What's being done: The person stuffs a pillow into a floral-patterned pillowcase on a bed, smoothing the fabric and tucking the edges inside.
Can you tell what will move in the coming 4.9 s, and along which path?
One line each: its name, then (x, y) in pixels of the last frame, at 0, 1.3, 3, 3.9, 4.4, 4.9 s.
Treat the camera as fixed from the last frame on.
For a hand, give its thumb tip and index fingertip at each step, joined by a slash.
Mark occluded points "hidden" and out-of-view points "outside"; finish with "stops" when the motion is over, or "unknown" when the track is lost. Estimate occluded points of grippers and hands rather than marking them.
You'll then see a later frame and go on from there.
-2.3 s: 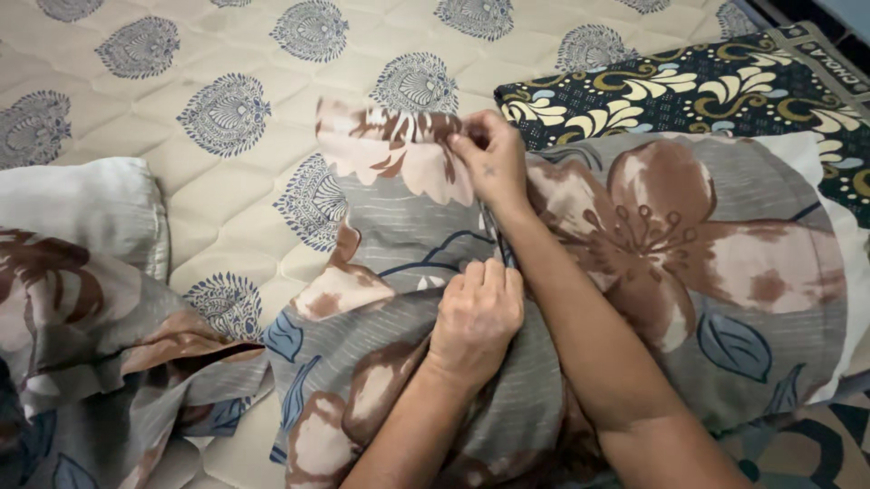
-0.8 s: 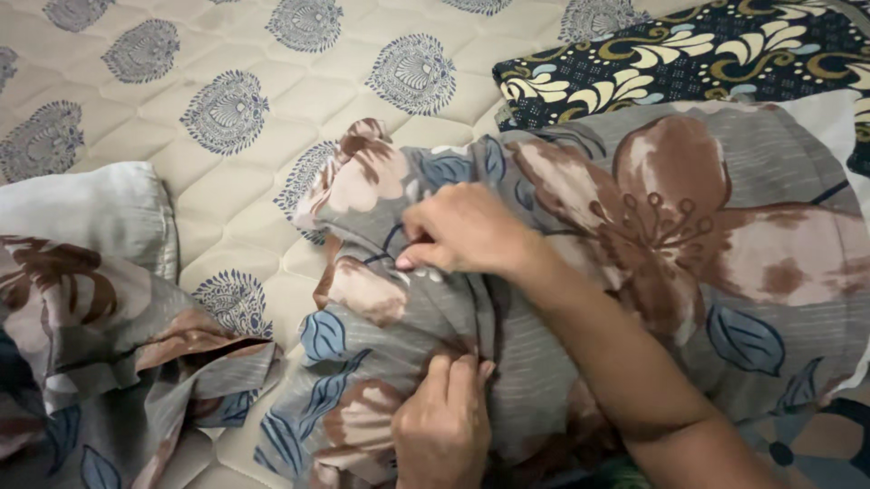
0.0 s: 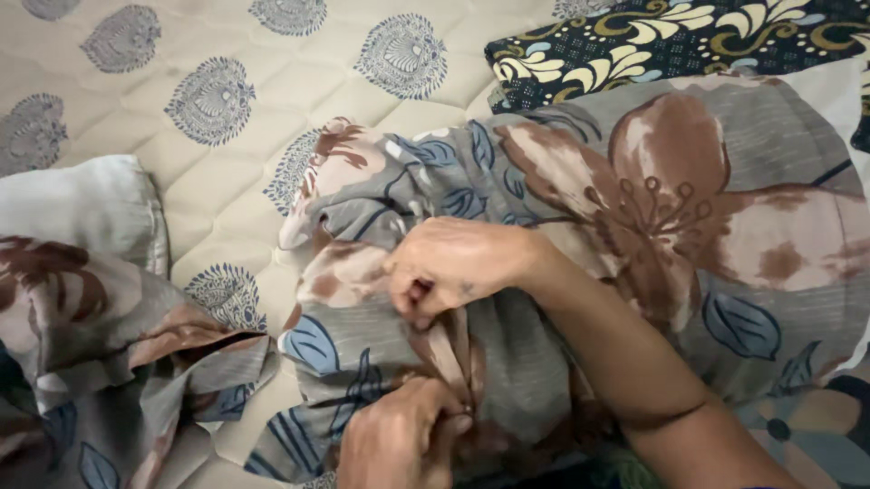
pillow in grey floral pillowcase: (571, 265) (577, 269) outside (513, 273) (488, 258) (510, 252)
left hand: (460, 427)/(450, 411) (335, 467)/(337, 460) (123, 154)/(109, 100) (423, 301)/(386, 270) (443, 283)/(437, 274) (439, 281)/(431, 277)
right hand: (427, 337)/(411, 318) (492, 424)/(475, 414) outside (650, 303)/(667, 300) (481, 170)/(480, 163) (402, 157)/(406, 145)

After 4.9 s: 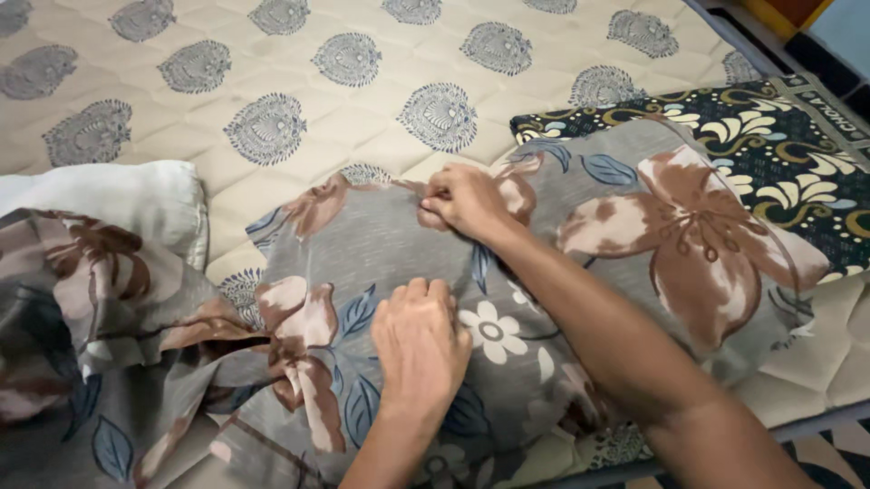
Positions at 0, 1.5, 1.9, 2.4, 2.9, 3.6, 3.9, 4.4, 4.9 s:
pillow in grey floral pillowcase: (510, 292) (524, 299) (514, 294) (516, 300) (518, 297) (508, 312) (499, 310) (518, 310) (503, 309)
left hand: (452, 305)/(446, 300) (406, 388)/(398, 372) (452, 350)/(448, 352) (407, 347)/(393, 348) (434, 351)/(418, 366) (396, 380)/(383, 379) (428, 392)/(420, 387) (448, 356)/(415, 319) (536, 431)/(506, 338)
right hand: (427, 200)/(431, 191) (474, 167)/(482, 168) (438, 250)/(460, 260) (448, 434)/(438, 385) (435, 405)/(427, 370) (422, 435)/(408, 396) (403, 488)/(390, 451) (630, 296)/(632, 296) (745, 258)/(769, 271)

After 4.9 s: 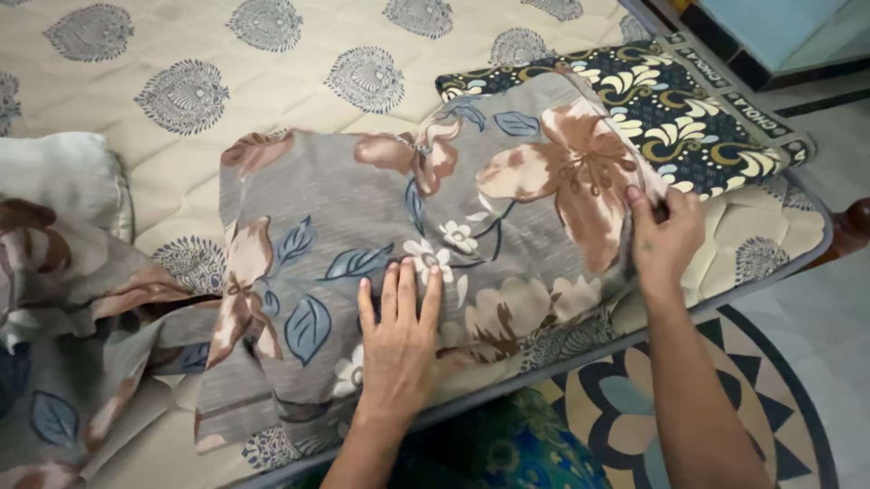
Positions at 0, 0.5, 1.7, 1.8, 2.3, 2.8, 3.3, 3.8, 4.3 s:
pillow in grey floral pillowcase: (435, 251) (445, 262) (435, 265) (434, 260) (443, 260) (442, 265) (445, 269) (459, 268) (444, 253)
left hand: (467, 349)/(433, 268) (402, 344)/(404, 307) (428, 267)/(394, 217) (445, 267)/(408, 211) (604, 340)/(621, 265) (486, 255)/(456, 208) (369, 203)/(335, 172) (408, 229)/(400, 215) (331, 281)/(306, 260)
right hand: (636, 189)/(656, 199) (670, 279)/(676, 285) (652, 154)/(656, 150) (653, 204)/(651, 200) (704, 264)/(711, 259) (588, 167)/(600, 132) (532, 156)/(557, 123) (389, 162)/(392, 150) (355, 138)/(371, 143)

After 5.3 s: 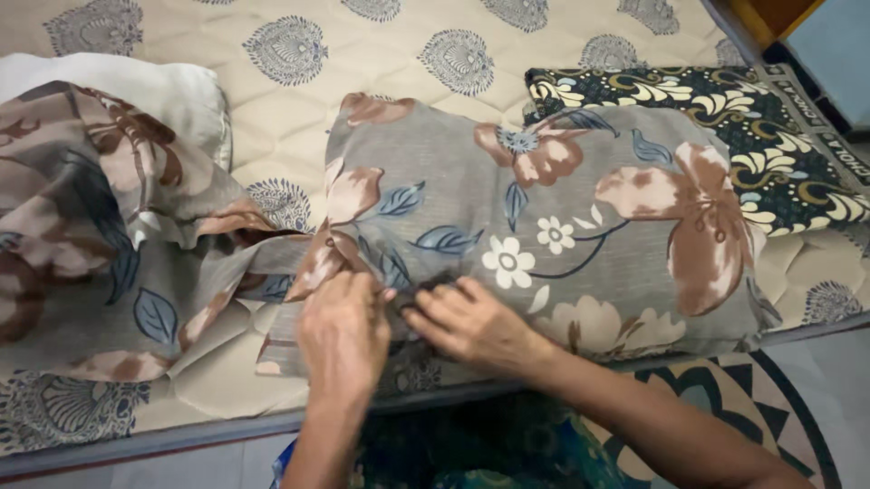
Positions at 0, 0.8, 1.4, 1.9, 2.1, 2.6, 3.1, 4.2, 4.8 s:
pillow in grey floral pillowcase: (523, 238) (539, 235) (531, 240) (539, 236) (529, 236) (522, 239) (557, 212) (545, 248) (539, 243)
left hand: (389, 293)/(376, 295) (397, 279)/(383, 287) (448, 262)/(428, 225) (503, 238)/(472, 187) (491, 234)/(458, 184) (462, 191)/(419, 149) (406, 135)/(372, 122) (481, 279)/(452, 227) (513, 352)/(511, 327)
right hand: (437, 338)/(413, 309) (416, 352)/(405, 322) (515, 293)/(521, 275) (636, 226)/(640, 221) (667, 175)/(692, 172) (707, 155)/(749, 152) (825, 108)/(823, 98) (705, 208)/(720, 203) (523, 227)/(530, 172)

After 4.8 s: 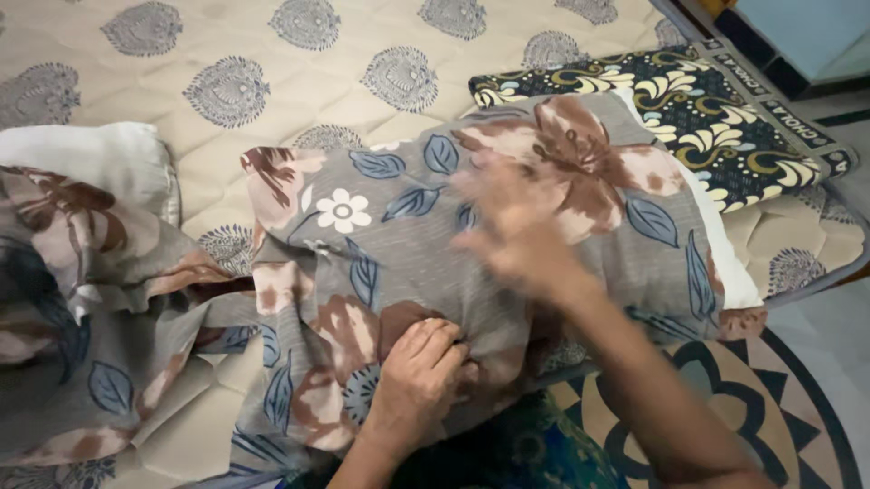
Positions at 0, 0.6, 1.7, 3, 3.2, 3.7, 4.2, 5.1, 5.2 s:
left hand: (470, 372)/(464, 347) (459, 360)/(410, 288) (451, 315)/(440, 285) (419, 327)/(415, 326) (401, 320)/(394, 317) (388, 321)/(376, 328) (388, 313)/(377, 315) (375, 371)/(352, 362) (374, 379)/(349, 365)
right hand: (466, 242)/(467, 187) (351, 201)/(369, 158) (415, 227)/(419, 200) (408, 389)/(405, 363) (399, 389)/(395, 360) (359, 396)/(354, 373) (477, 348)/(481, 319) (406, 363)/(405, 343) (405, 365)/(405, 345)

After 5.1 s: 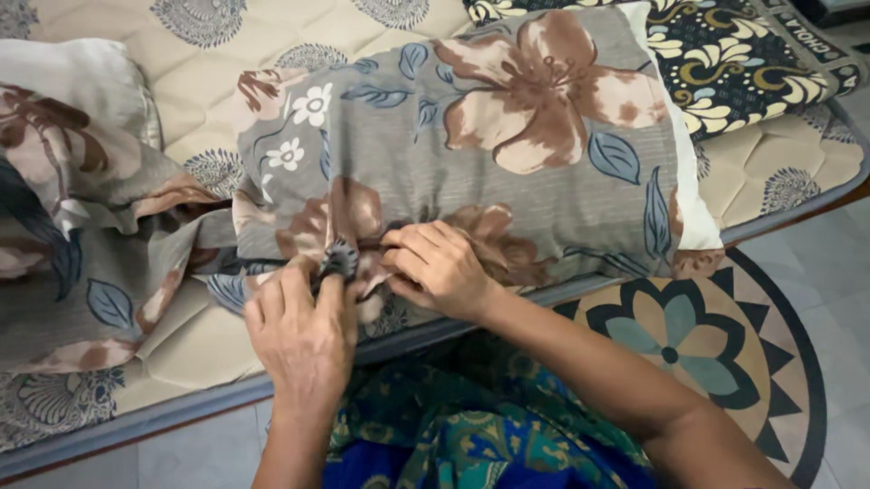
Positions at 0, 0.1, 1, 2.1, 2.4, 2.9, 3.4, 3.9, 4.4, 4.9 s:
pillow in grey floral pillowcase: (462, 170) (459, 170) (451, 172) (421, 182) (420, 180) (443, 171) (427, 183) (463, 196) (449, 185) (460, 199)
left hand: (360, 285)/(336, 277) (359, 295)/(334, 281) (340, 294)/(329, 279) (334, 289)/(327, 293) (338, 310)/(333, 314) (379, 236)/(354, 196) (391, 234)/(353, 184) (465, 218)/(447, 158) (485, 206)/(464, 151) (483, 194)/(467, 132)
right hand: (392, 282)/(390, 261) (391, 284)/(390, 263) (363, 291)/(347, 276) (305, 221)/(303, 200) (404, 219)/(403, 191) (574, 180)/(582, 178) (598, 234)/(618, 234) (751, 222)/(748, 225) (689, 92)/(674, 109) (656, 50)/(668, 55)

